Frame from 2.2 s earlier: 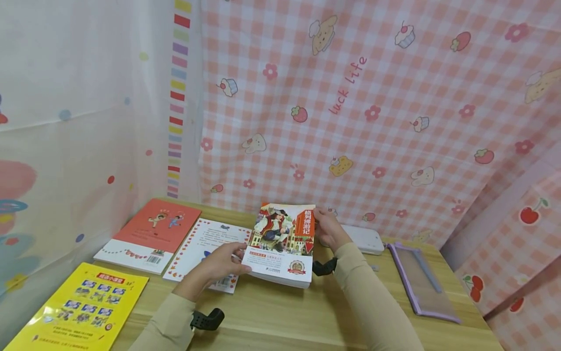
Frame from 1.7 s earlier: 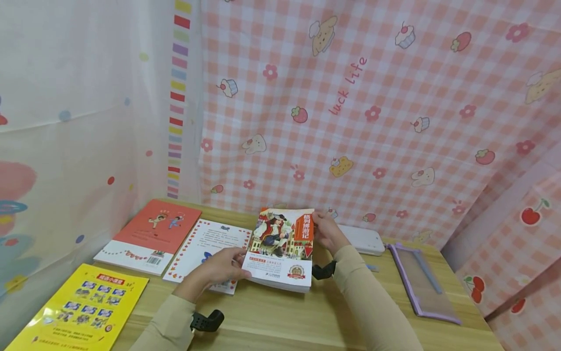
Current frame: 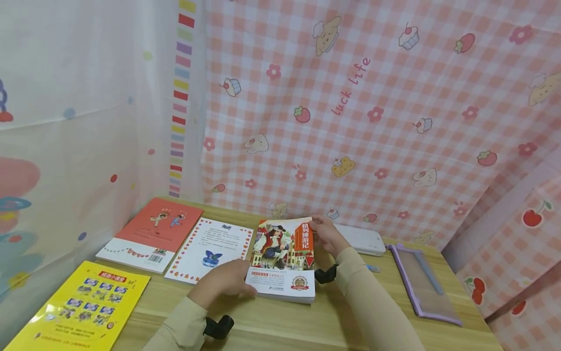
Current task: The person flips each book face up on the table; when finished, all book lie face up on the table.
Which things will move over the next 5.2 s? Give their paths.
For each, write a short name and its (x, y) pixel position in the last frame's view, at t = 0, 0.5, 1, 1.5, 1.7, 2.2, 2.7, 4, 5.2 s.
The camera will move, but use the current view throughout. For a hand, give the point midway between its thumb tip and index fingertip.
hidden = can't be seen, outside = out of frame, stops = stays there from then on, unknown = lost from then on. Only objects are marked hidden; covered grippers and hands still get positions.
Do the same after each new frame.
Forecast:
book with orange illustrated cover of a man in a hat: (282, 257) (283, 263) (283, 269) stops
left hand: (253, 283) (252, 280) (251, 283) (251, 282) (249, 284) (250, 284) (250, 284) (190, 273) (193, 273)
right hand: (306, 215) (306, 222) (307, 230) (307, 235) stops

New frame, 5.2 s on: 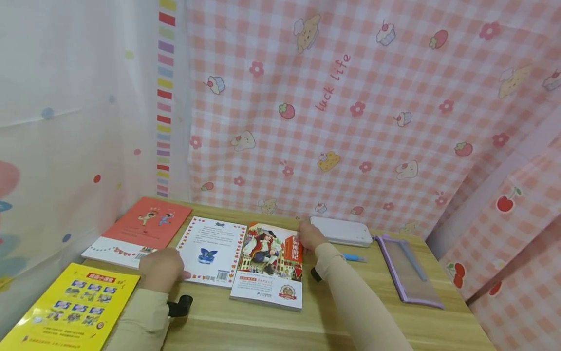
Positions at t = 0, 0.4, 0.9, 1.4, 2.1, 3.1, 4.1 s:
white book with blue picture and orange leaf border: (209, 250) (209, 251) (209, 251) (208, 249) (209, 239) (211, 232) (209, 230)
left hand: (183, 270) (182, 271) (178, 267) (177, 257) (179, 236) (184, 226) (182, 220)
right hand: (295, 234) (295, 234) (295, 233) (294, 233) (295, 233) (295, 233) (262, 236)

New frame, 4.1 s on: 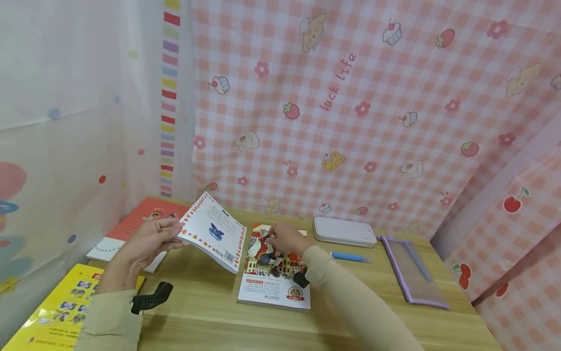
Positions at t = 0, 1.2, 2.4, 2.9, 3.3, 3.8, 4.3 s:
white book with blue picture and orange leaf border: (214, 230) (215, 227) (220, 225) stops
right hand: (266, 236) (236, 242) (245, 232) (248, 228) (250, 226) (252, 222) (254, 217)

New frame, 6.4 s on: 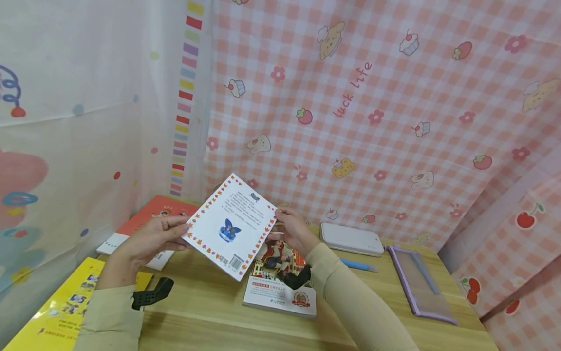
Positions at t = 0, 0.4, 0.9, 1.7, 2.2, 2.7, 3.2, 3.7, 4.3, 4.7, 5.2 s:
white book with blue picture and orange leaf border: (232, 225) (232, 223) (230, 223) (227, 222) (224, 223) (226, 223) (226, 223) (224, 227) (227, 223) (230, 221) (234, 209)
left hand: (196, 221) (194, 219) (193, 219) (188, 214) (185, 213) (186, 214) (188, 213) (185, 212) (188, 207) (192, 204) (200, 212)
right hand: (272, 209) (271, 210) (269, 210) (269, 215) (269, 222) (271, 223) (272, 225) (266, 228) (265, 226) (268, 222) (271, 216)

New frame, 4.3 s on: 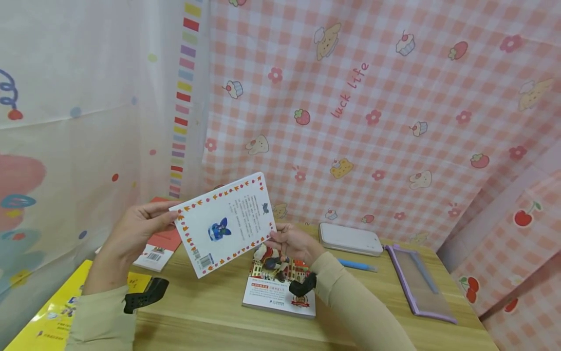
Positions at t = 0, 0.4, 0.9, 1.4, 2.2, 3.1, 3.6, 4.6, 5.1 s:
white book with blue picture and orange leaf border: (225, 224) (228, 222) (233, 210) (243, 201) (243, 192) (238, 190) (250, 200) stops
left hand: (186, 208) (190, 206) (198, 213) (211, 231) (218, 224) stops
right hand: (264, 226) (266, 223) (269, 217) (275, 210) (276, 205) (275, 203) (283, 191) (287, 180) (288, 179)

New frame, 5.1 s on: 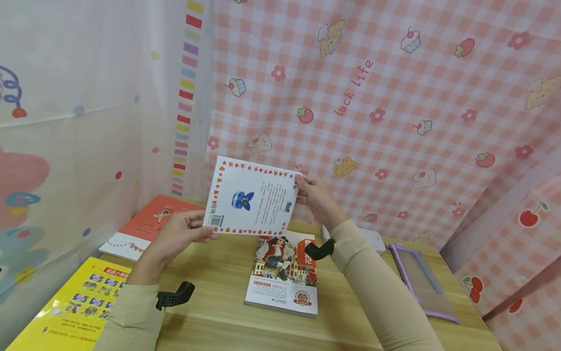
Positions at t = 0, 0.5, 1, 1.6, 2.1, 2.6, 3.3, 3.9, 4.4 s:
white book with blue picture and orange leaf border: (252, 197) (251, 198) (250, 198) (247, 199) (249, 200) (249, 200) (251, 205) (249, 208) (247, 211)
left hand: (218, 219) (218, 219) (211, 215) (207, 213) (210, 214) (210, 220) stops

